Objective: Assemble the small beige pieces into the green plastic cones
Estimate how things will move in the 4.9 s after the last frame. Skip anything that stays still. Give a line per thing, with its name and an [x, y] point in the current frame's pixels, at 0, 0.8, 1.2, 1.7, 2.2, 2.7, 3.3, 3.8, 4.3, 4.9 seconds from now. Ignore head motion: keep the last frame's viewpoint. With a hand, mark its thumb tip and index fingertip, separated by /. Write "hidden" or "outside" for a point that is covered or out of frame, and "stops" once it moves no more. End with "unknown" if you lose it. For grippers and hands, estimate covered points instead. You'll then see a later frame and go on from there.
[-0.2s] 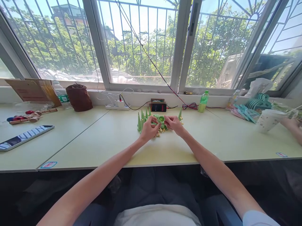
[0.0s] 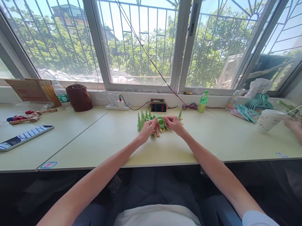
left hand: [159, 118]/[159, 126] [162, 126]/[162, 123] [161, 120]/[160, 123] [163, 123]/[161, 124] [163, 125]/[160, 119] [159, 118]/[160, 126] [158, 117]/[160, 127] [162, 123]/[162, 124] stops

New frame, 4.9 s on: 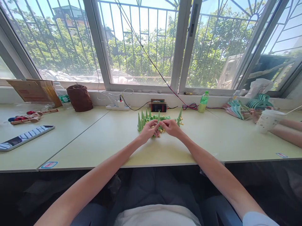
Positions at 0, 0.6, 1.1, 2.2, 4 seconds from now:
green plastic cone: [159, 119] [159, 118] [160, 119] [161, 120] [167, 132]
left hand: [163, 124]/[161, 124] [163, 124]/[160, 124] [162, 124]/[160, 124] [162, 126]/[166, 125] [168, 137]/[167, 136]

